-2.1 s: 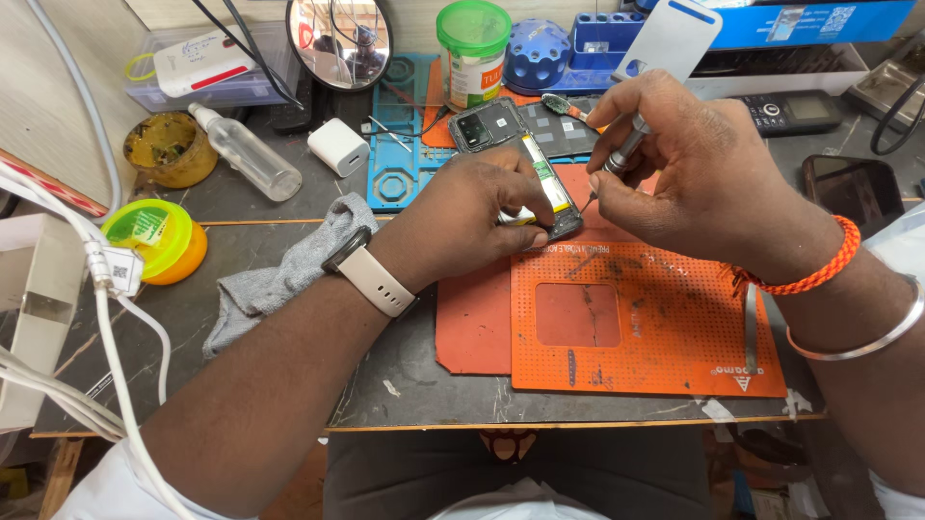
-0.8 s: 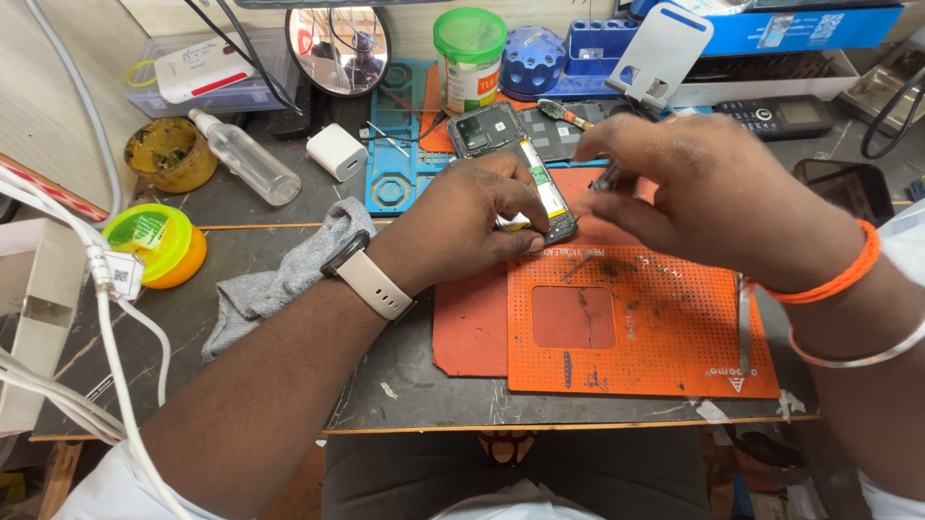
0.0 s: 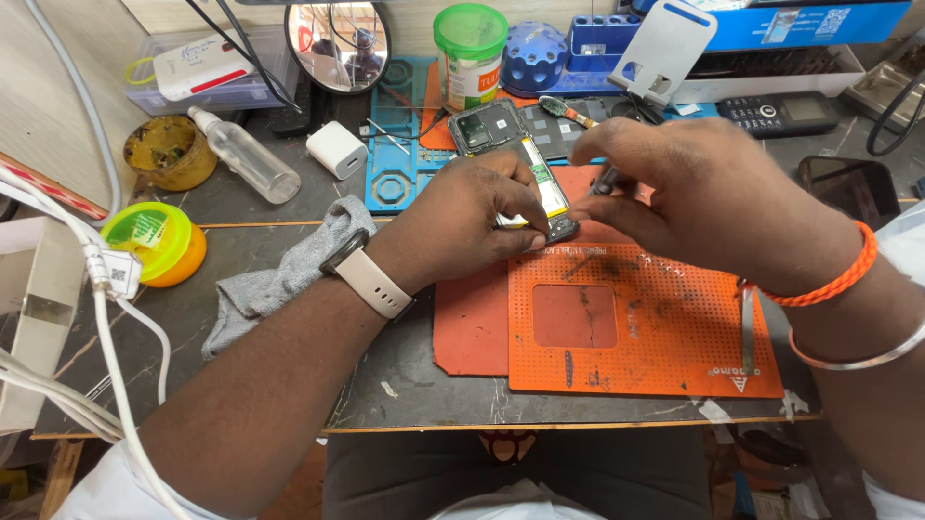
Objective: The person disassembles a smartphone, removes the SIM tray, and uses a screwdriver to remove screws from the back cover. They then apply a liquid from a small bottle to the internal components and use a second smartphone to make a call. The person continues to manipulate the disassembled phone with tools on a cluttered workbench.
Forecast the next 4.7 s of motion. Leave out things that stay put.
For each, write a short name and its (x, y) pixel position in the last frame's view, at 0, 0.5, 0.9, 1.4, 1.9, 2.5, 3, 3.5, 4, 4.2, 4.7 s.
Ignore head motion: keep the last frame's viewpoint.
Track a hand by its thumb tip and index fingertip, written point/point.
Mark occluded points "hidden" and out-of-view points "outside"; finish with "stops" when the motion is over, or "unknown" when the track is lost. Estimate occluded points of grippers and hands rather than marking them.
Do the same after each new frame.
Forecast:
smartphone with back cover removed: (519, 173) (521, 174) (521, 177) (516, 173) (512, 186) (520, 184) (518, 179) (582, 145) (590, 142) (592, 141) (588, 149)
precision screwdriver: (603, 182) (605, 182) (601, 188) (613, 138) hidden hidden hidden hidden hidden hidden hidden
left hand: (541, 254)/(547, 230) (543, 254)/(549, 230) (541, 254)/(548, 233) (537, 250)/(539, 231) (530, 233)/(506, 136) (524, 223)/(454, 87) (472, 115)/(463, 94) (502, 101)/(499, 106) (532, 137)/(530, 144) (536, 144)/(531, 153) (539, 158)/(535, 169)
right hand: (583, 217)/(585, 158) (587, 215)/(578, 151) (588, 224)/(582, 164) (601, 178)/(604, 81) (550, 210)/(577, 162) (547, 266)/(546, 154) (541, 279)/(545, 134) (610, 143)/(551, 153) (636, 114)/(541, 144) (635, 104)/(546, 137) (640, 115)/(548, 148)

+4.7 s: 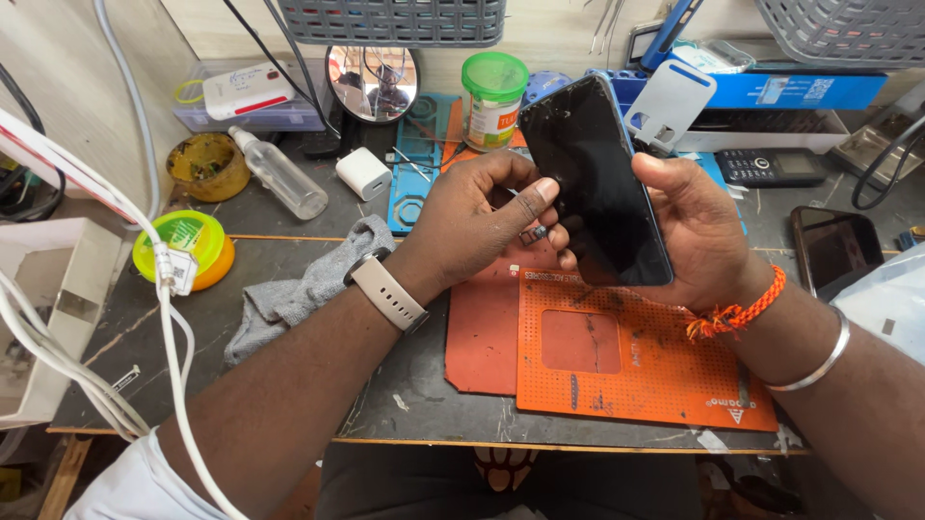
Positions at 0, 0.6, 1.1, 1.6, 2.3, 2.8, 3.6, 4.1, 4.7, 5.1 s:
smartphone with back cover removed: (596, 182) (560, 185) (563, 178) (597, 157) (589, 166) (584, 172) (580, 186) stops
SIM tray: (533, 234) (533, 234) (533, 234) (522, 206) (506, 168) (516, 166) (512, 173) stops
left hand: (551, 188)/(546, 198) (518, 161)/(516, 177) (521, 163)/(515, 181) (553, 240)/(539, 224) (518, 189)/(519, 162) (525, 182)/(522, 181) (509, 176)/(511, 178) (507, 177)/(512, 172) stops
right hand: (643, 155)/(559, 180) (576, 198)/(542, 180) (595, 182)/(601, 142) (633, 148)/(637, 114) (625, 160)/(626, 125) (617, 167)/(620, 134) (608, 175)/(608, 145) (607, 178)/(607, 147) stops

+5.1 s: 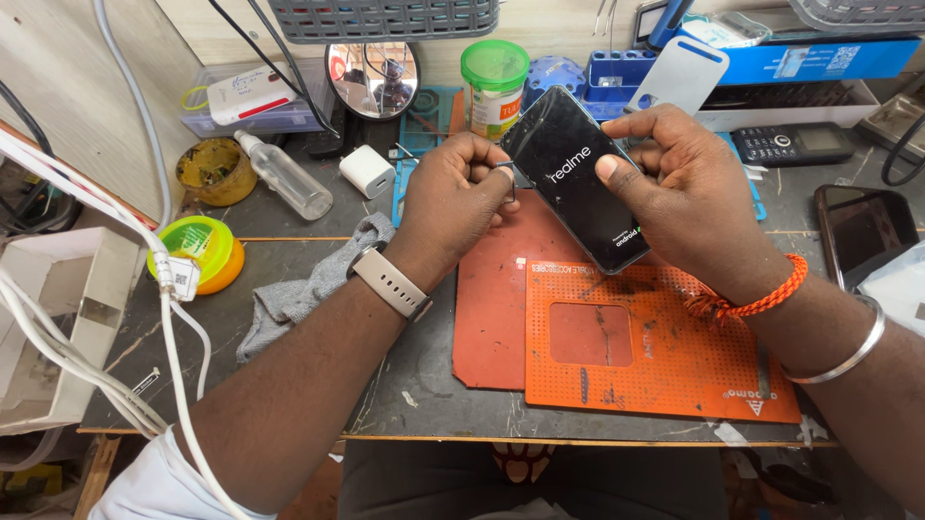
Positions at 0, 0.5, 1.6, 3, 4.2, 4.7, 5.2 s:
smartphone with back cover removed: (581, 179) (581, 202) stops
SIM tray: (506, 166) (505, 165) (578, 188) (572, 202) (571, 208) stops
red and white SIM card: (520, 263) (520, 263) hidden (562, 215) hidden (566, 224) (566, 240)
left hand: (506, 173)/(508, 165) (506, 169)/(508, 161) (515, 282)/(512, 263) (563, 216)/(559, 197) (572, 231)/(567, 192) (567, 231)/(569, 198) (572, 237)/(575, 198)
right hand: (604, 166)/(603, 136) (592, 192)/(600, 164) (586, 187)/(579, 175) (580, 199)/(586, 189) (583, 206)/(585, 201) stops

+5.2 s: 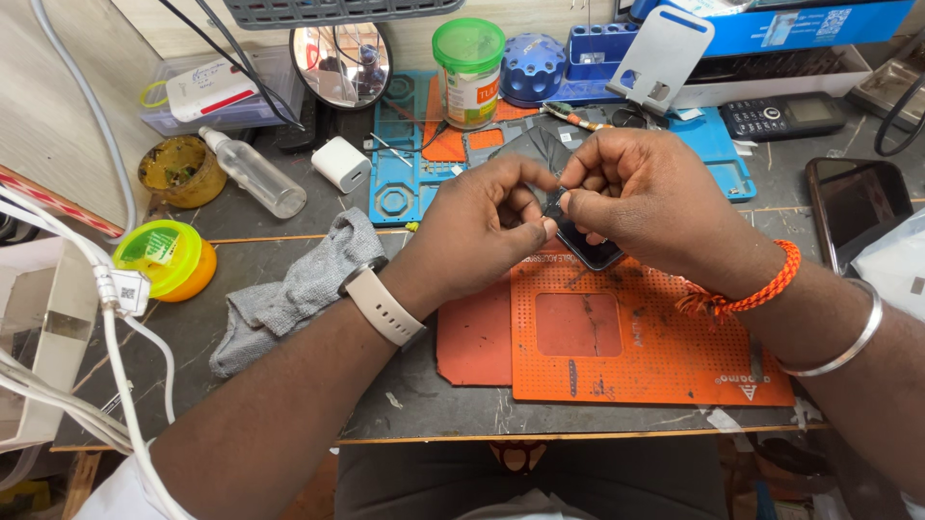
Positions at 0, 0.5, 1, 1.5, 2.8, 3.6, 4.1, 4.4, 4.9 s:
smartphone with back cover removed: (565, 199) (565, 199) (565, 199) (560, 199) (559, 174) (563, 200) (563, 200) (563, 200) (556, 184)
SIM tray: (555, 202) (553, 214) (545, 242) (513, 214) (478, 166) (541, 202) (543, 215) (541, 211) (484, 176)
red and white SIM card: (547, 235) (548, 253) (548, 253) (514, 228) (479, 166) hidden hidden (544, 206) (486, 174)
left hand: (555, 228)/(557, 187) (549, 208)/(539, 203) (538, 229)/(543, 222) (502, 204)/(521, 196) (465, 165)/(465, 159) (525, 189)/(530, 191) (529, 216)/(533, 211) (524, 214)/(529, 213) (467, 184)/(470, 180)
right hand: (567, 202)/(565, 192) (557, 214)/(555, 213) (551, 234)/(544, 208) (559, 191)/(590, 146) (552, 222)/(598, 140) (553, 202)/(548, 197) (556, 211)/(553, 212) (555, 199)/(550, 204) (554, 238)/(594, 150)

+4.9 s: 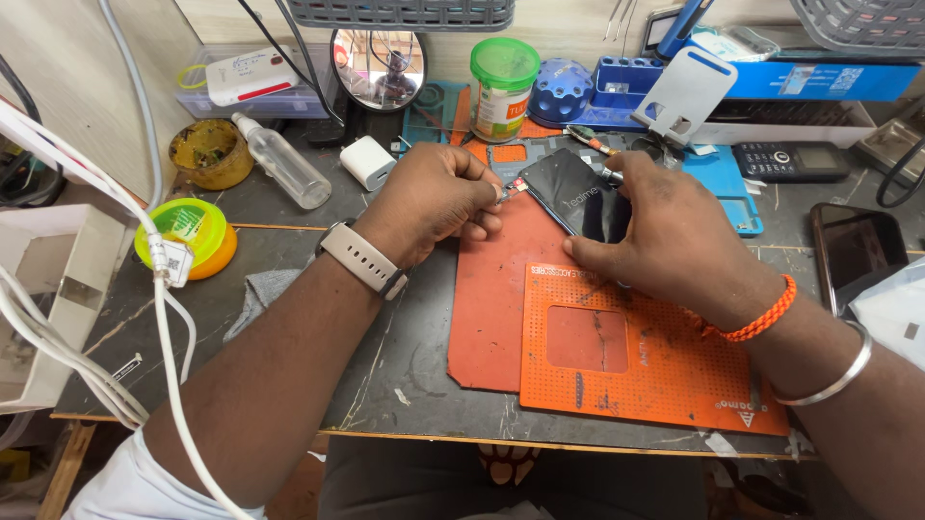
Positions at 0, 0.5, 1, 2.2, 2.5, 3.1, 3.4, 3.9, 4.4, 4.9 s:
smartphone with back cover removed: (581, 202) (575, 196) (575, 198) (573, 193) (571, 195) (573, 189) (572, 185) (554, 178) (567, 166) (566, 141)
left hand: (495, 194)/(497, 191) (493, 184)/(493, 185) (491, 188)/(491, 187) (492, 190)/(493, 188) (497, 189)/(495, 190) (504, 176)/(503, 164) (507, 167)/(513, 148) (523, 174)/(523, 138) (508, 140)/(532, 138) (540, 184)/(549, 177)
right hand: (575, 254)/(621, 173) (565, 241)/(615, 162) (563, 247)/(617, 162) (562, 254)/(606, 152) (559, 259)/(599, 149) (566, 246)/(614, 147) (562, 250)/(601, 145) (544, 247)/(604, 132) (557, 268)/(584, 144) (573, 243)/(573, 145)

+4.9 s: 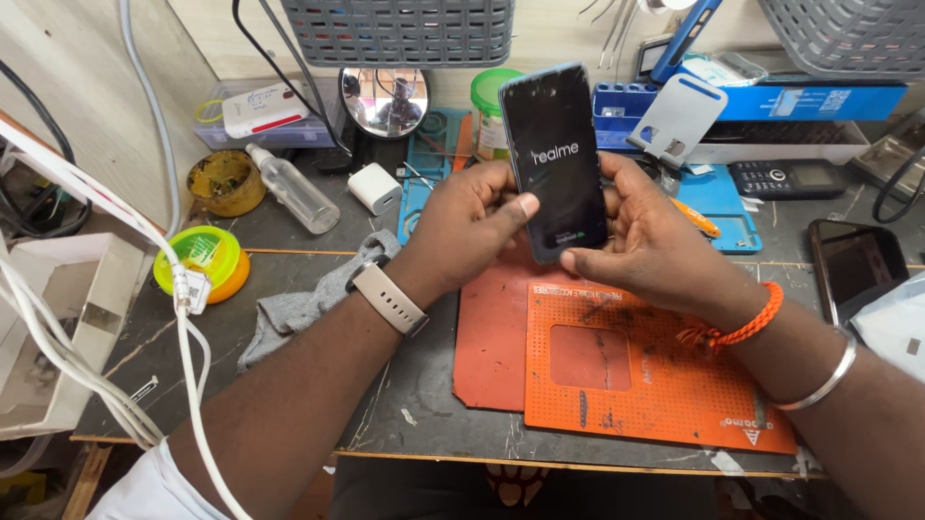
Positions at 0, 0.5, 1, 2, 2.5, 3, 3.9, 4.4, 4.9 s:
smartphone with back cover removed: (555, 162) (545, 156) (535, 226) (529, 264) (534, 286) (532, 244) (535, 240) (526, 254) (525, 264)
left hand: (532, 202)/(541, 195) (526, 213)/(532, 177) (545, 211)/(572, 223) (536, 230)/(530, 193) (545, 239)/(535, 206) (543, 237)/(524, 224) (546, 237)/(533, 225) (539, 236)/(534, 210) (549, 233)/(551, 224)

